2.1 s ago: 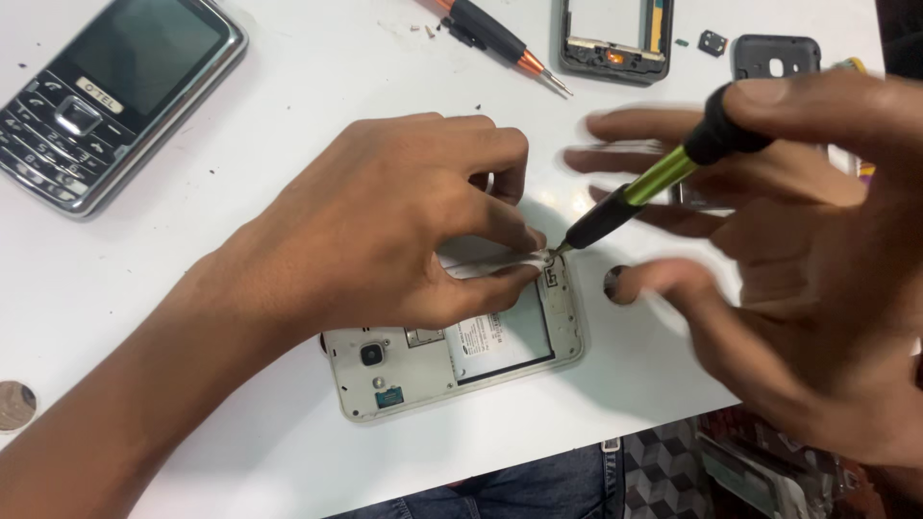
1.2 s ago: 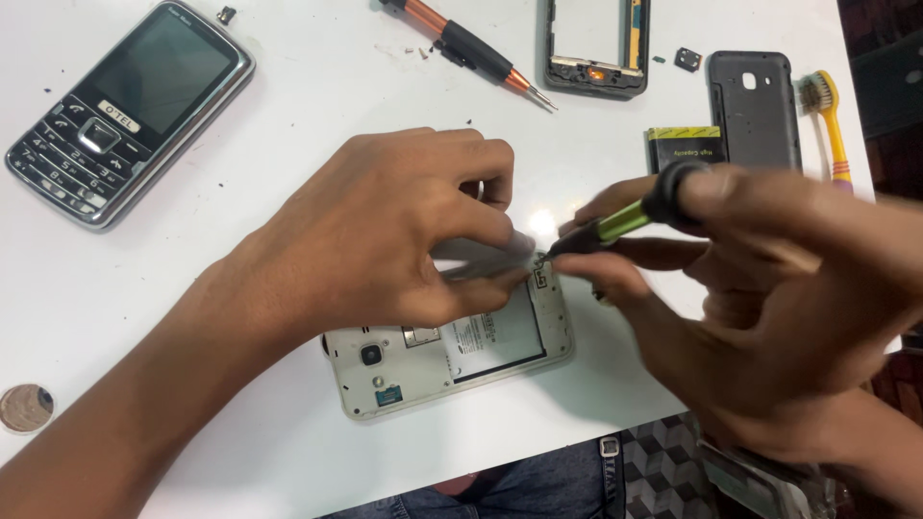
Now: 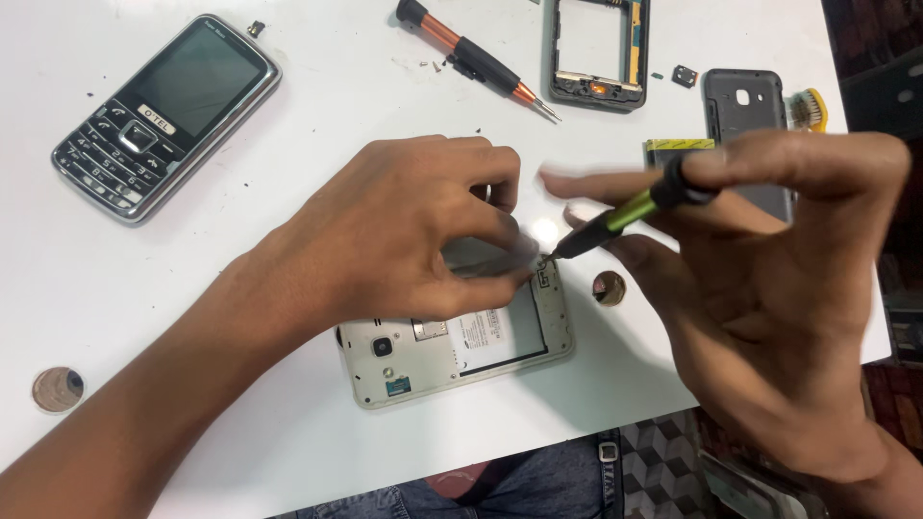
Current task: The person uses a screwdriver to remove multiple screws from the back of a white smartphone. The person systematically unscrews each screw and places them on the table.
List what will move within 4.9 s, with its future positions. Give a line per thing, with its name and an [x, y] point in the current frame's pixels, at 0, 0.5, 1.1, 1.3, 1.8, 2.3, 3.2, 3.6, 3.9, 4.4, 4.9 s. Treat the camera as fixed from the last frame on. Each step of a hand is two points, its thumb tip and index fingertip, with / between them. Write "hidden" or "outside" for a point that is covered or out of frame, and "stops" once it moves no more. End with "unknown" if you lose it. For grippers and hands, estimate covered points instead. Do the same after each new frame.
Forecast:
green and black screwdriver: [630, 212] [607, 198] [611, 167] [603, 154] [613, 185] [610, 183] [613, 167] [680, 114] [696, 93] [693, 83] [811, 176]
left hand: [513, 282]/[502, 257] [520, 283]/[511, 260] [515, 282]/[509, 262] [515, 285]/[511, 266] [511, 284]/[511, 260] [506, 277]/[511, 260] [507, 274]/[508, 258] [523, 266]/[527, 234] [504, 188]/[517, 174] [454, 135]/[494, 114] [454, 100]/[479, 86]
right hand: [619, 263]/[705, 171] [572, 261]/[658, 143] [612, 216]/[676, 86] [593, 219]/[676, 68] [596, 235]/[666, 102] [612, 235]/[666, 104] [600, 236]/[628, 101] [623, 187]/[657, 106] [642, 155]/[638, 98] [655, 164]/[642, 125] [795, 232]/[807, 196]

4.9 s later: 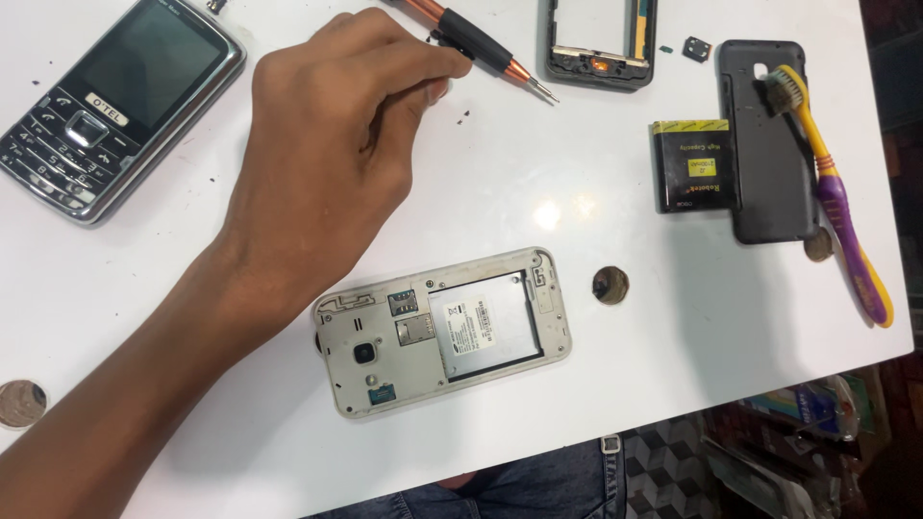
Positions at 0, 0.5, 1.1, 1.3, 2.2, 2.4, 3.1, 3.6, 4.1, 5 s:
green and black screwdriver: [829, 158] [888, 204] [901, 158] [773, 238] [720, 370] [711, 369] [672, 350] [658, 336] [683, 337] [650, 325]
white smartphone with open back: [441, 332] [441, 332] [441, 332] [441, 332] [441, 332] [441, 332] [426, 352] [417, 328] stops
yellow and purple toothbrush: [832, 195] [844, 152] [747, 36] stops
left hand: [430, 79]/[457, 62] [431, 79]/[455, 63] [463, 142]/[479, 114] [463, 144]/[480, 125] [465, 147]/[479, 132] [467, 148]/[479, 133] [512, 315]/[501, 264] [513, 298]/[515, 273] stops
right hand: [809, 218]/[824, 178] [826, 189]/[836, 184] [796, 160]/[792, 128] [748, 255]/[755, 211] [651, 393]/[657, 323] [636, 386]/[655, 315] [645, 367]/[631, 305] [677, 364]/[616, 300] [709, 329]/[611, 303] [673, 335]/[620, 288]

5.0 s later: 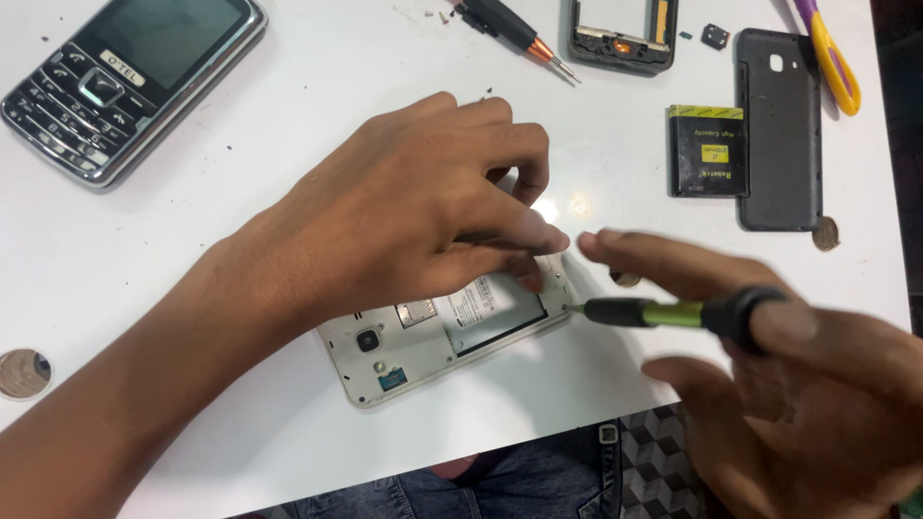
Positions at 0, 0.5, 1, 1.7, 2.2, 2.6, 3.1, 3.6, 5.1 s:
green and black screwdriver: [672, 313] [696, 308] [691, 339] [691, 324] [690, 331] [700, 332] [702, 332] [737, 327] [715, 350]
left hand: [538, 277]/[540, 254] [535, 282]/[537, 252] [537, 284]/[539, 251] [541, 289]/[539, 249] [537, 286]/[536, 248] [539, 287]/[535, 250] [539, 289]/[541, 249] [534, 301]/[536, 253] [531, 294]/[523, 253]
right hand: [700, 323]/[640, 277] [646, 323]/[664, 247] [610, 354]/[660, 275] [619, 321]/[685, 248] [623, 358]/[678, 265] [625, 333]/[673, 263] [635, 324]/[663, 303] [647, 349]/[669, 301] [639, 346]/[649, 290]

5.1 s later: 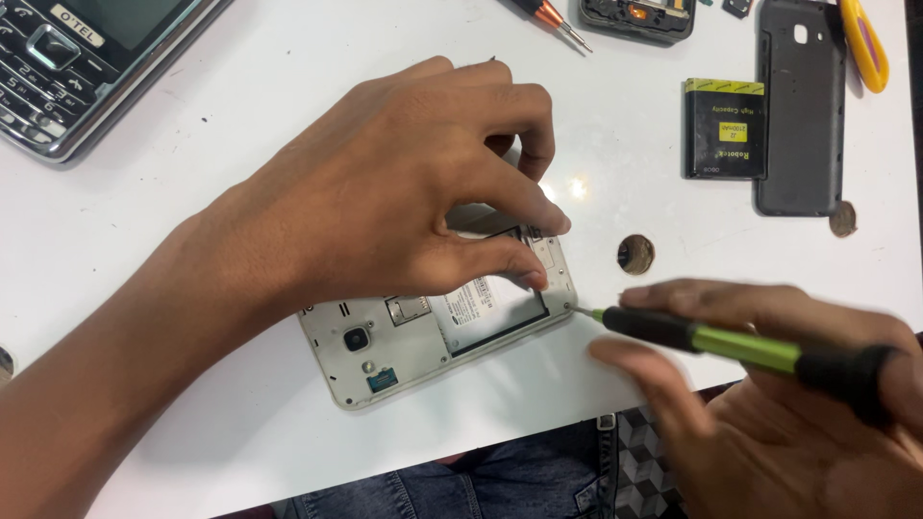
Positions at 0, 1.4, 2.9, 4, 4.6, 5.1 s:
green and black screwdriver: [736, 346] [753, 321] [756, 321] [740, 319] [766, 328] [764, 315]
right hand: [652, 340]/[665, 280] [640, 326]/[693, 274] [644, 326]/[703, 268] [639, 346]/[639, 268] [741, 332]/[653, 298] [663, 338]/[659, 280]

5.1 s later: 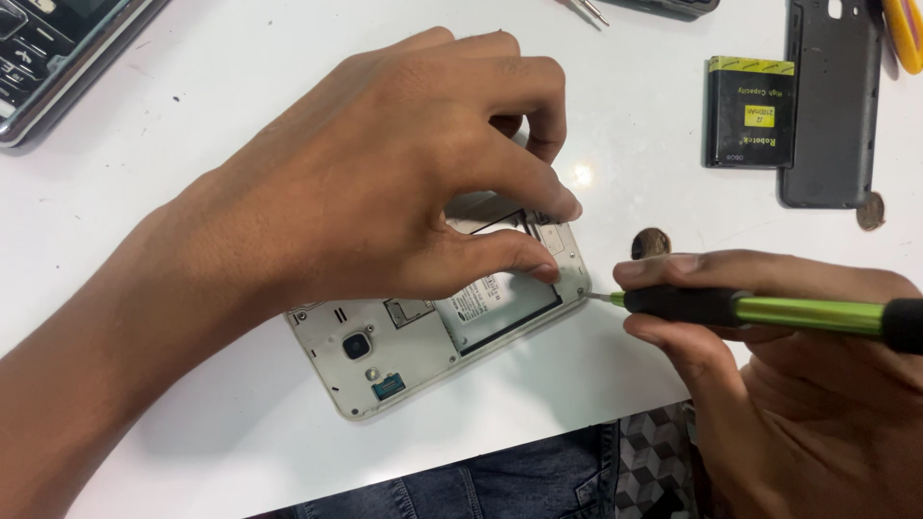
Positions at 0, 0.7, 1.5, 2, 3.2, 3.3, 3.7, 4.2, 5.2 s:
green and black screwdriver: [779, 313] [780, 320] [775, 314] [777, 317] [757, 307] [760, 308] [769, 306] [775, 299] [787, 291]
right hand: [670, 335]/[667, 274] [765, 317]/[661, 287] [744, 321]/[657, 275] [659, 333]/[657, 277] [643, 330]/[660, 266] [644, 326]/[649, 277] [784, 289]/[655, 291] [777, 289]/[659, 293] [728, 299]/[684, 287]

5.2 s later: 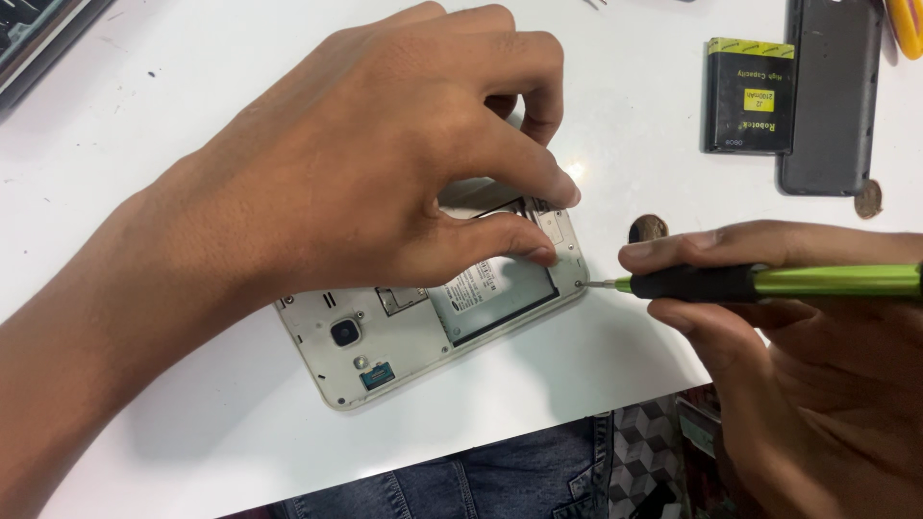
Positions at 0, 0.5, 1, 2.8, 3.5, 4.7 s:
green and black screwdriver: [786, 281] [789, 278] [800, 281] [879, 93] [795, 139] [811, 150]
right hand: [727, 289]/[682, 277] [731, 313]/[695, 258] [713, 298]/[687, 272] [808, 135]/[793, 112] [669, 178]/[766, 100] [694, 182]/[854, 107]

